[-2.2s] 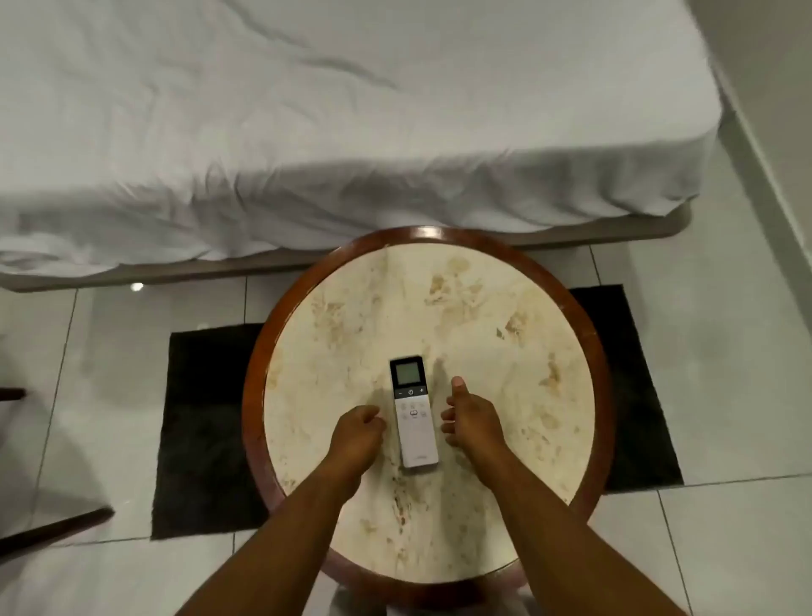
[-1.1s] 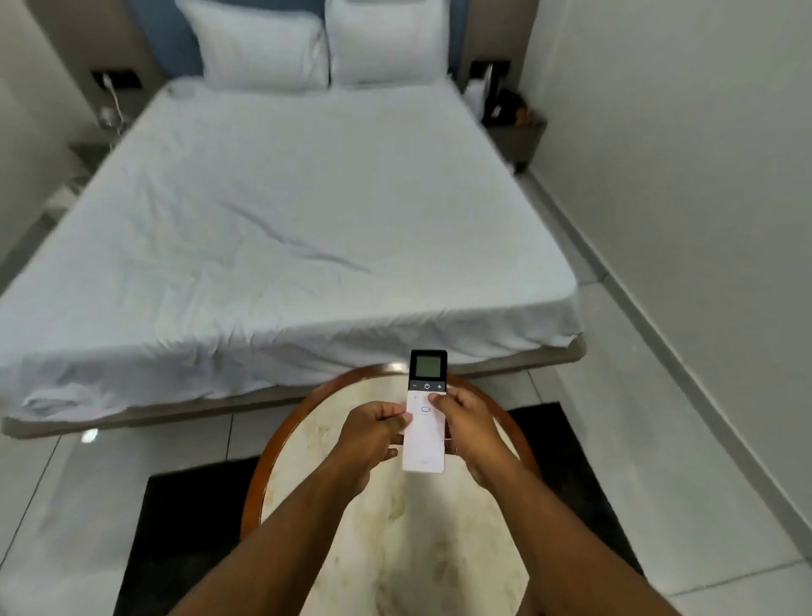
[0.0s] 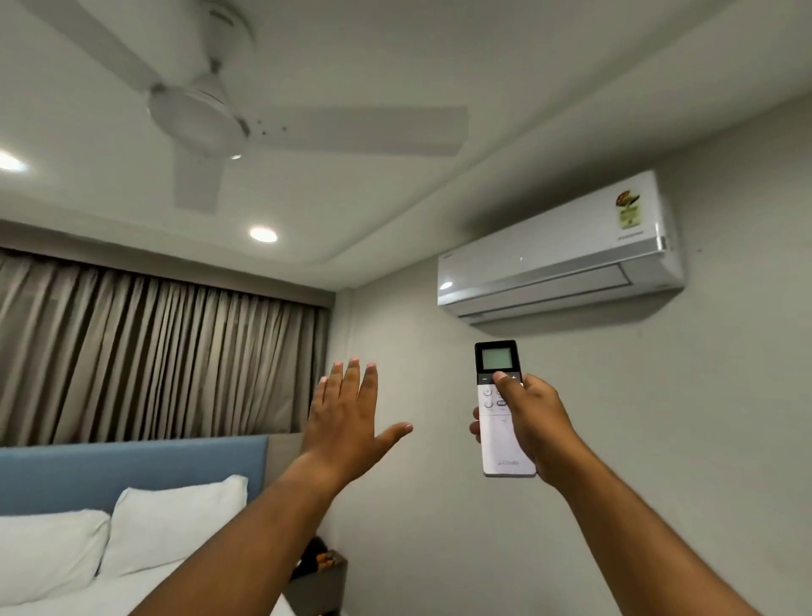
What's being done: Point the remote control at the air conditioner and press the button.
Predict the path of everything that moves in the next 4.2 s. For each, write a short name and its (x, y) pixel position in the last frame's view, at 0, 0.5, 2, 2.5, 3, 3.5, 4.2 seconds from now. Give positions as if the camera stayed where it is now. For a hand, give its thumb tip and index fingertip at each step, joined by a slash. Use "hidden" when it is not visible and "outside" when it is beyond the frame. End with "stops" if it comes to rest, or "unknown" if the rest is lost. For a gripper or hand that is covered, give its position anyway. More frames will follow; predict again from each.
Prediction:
white remote control with black top: (502, 409) (557, 387) (599, 353) (613, 351) (600, 372) (584, 369) (578, 371)
left hand: (408, 419)/(365, 356) (478, 383)/(425, 320) (512, 357)/(452, 294) (530, 355)/(468, 289) (531, 366)/(466, 302) (508, 369)/(446, 308) (500, 378)/(444, 314)
right hand: (499, 376)/(492, 392) (555, 352)/(549, 369) (597, 332)/(588, 337) (612, 330)/(600, 340) (596, 348)/(590, 358) (582, 346)/(576, 357) (576, 353)/(569, 360)

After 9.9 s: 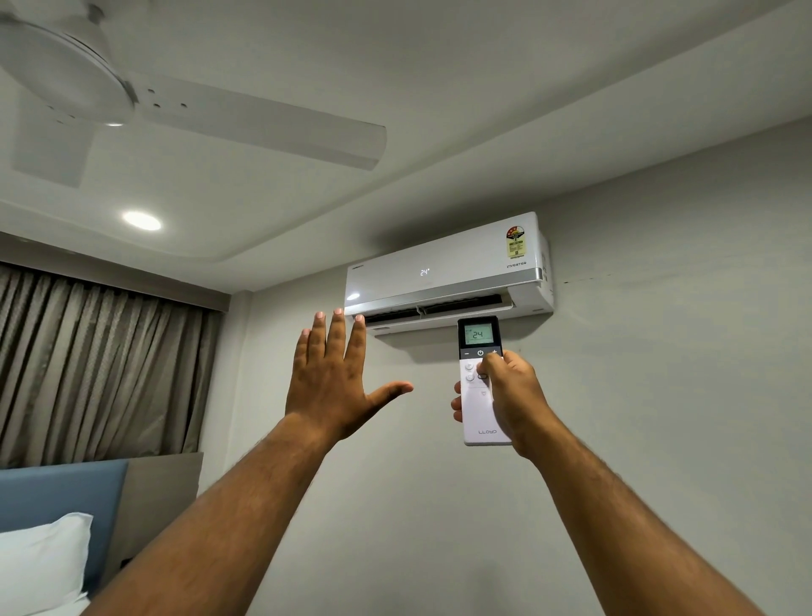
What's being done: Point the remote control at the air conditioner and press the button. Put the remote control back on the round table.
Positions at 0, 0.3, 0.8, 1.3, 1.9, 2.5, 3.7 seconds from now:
white remote control with black top: (483, 381) (480, 382) (477, 390) (452, 388) (305, 430) outside hidden
left hand: (405, 382)/(355, 311) (404, 384)/(353, 313) (404, 388)/(355, 324) (373, 360)/(345, 345) (283, 435)/(295, 440) outside unknown
right hand: (480, 362)/(475, 367) (478, 366)/(472, 370) (472, 364)/(470, 376) (453, 355)/(446, 370) (310, 393)/(298, 403) outside unknown

